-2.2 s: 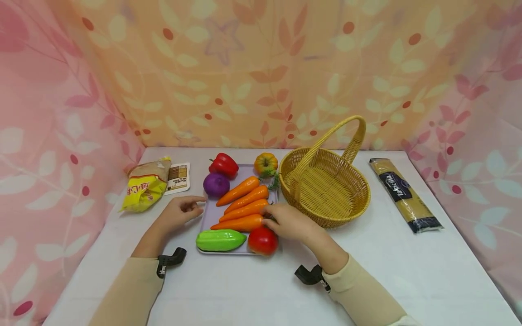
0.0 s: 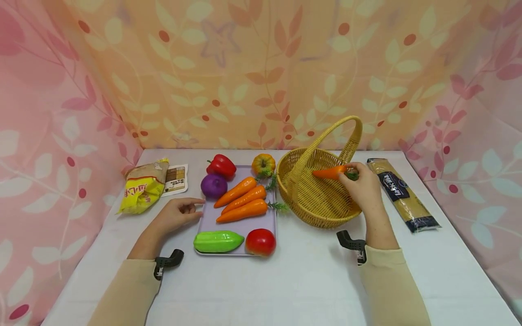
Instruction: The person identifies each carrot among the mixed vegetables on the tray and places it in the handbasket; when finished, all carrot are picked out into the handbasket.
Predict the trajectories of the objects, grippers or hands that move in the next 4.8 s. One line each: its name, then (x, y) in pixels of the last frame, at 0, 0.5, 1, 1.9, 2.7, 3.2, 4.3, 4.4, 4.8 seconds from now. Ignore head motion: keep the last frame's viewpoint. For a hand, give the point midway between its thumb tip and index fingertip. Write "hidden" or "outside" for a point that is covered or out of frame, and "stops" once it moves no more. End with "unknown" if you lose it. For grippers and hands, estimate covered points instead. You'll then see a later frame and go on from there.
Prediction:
orange carrot with green leaves: (332, 172) (321, 178) (317, 184) stops
orange carrot with green leaves: (245, 211) (245, 211) (245, 211) (245, 211) (256, 205) (338, 186) (328, 175) (327, 177) (327, 180)
right hand: (345, 170) (333, 191) (350, 162) (255, 211) (270, 204) (362, 191) (343, 177) (343, 177) (362, 160)

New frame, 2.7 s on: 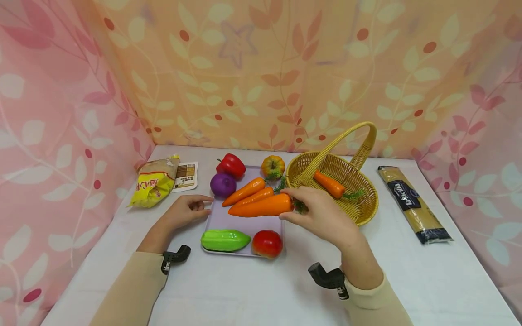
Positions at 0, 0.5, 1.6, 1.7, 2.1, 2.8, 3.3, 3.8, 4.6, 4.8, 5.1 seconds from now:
orange carrot with green leaves: (265, 206) (350, 191) (339, 181) (339, 182) (342, 190) stops
orange carrot with green leaves: (256, 197) (256, 197) (256, 197) (256, 197) (256, 197) (256, 197) (255, 200) (251, 209) (342, 203) (386, 190) (392, 175)
right hand: (280, 206) (375, 198) (353, 183) (353, 182) (374, 166) (276, 197) (265, 198) (264, 210) (371, 209) (418, 196) (418, 180)

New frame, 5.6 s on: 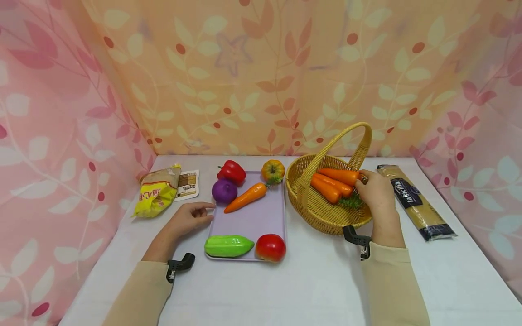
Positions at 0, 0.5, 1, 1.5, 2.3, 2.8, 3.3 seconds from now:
orange carrot with green leaves: (343, 176) (335, 183) stops
orange carrot with green leaves: (248, 197) (248, 197) (248, 197) (248, 197) (247, 199) (248, 213) (268, 219)
right hand: (360, 176) (348, 188) (364, 164) (280, 180) (257, 196) (261, 209) (280, 219)

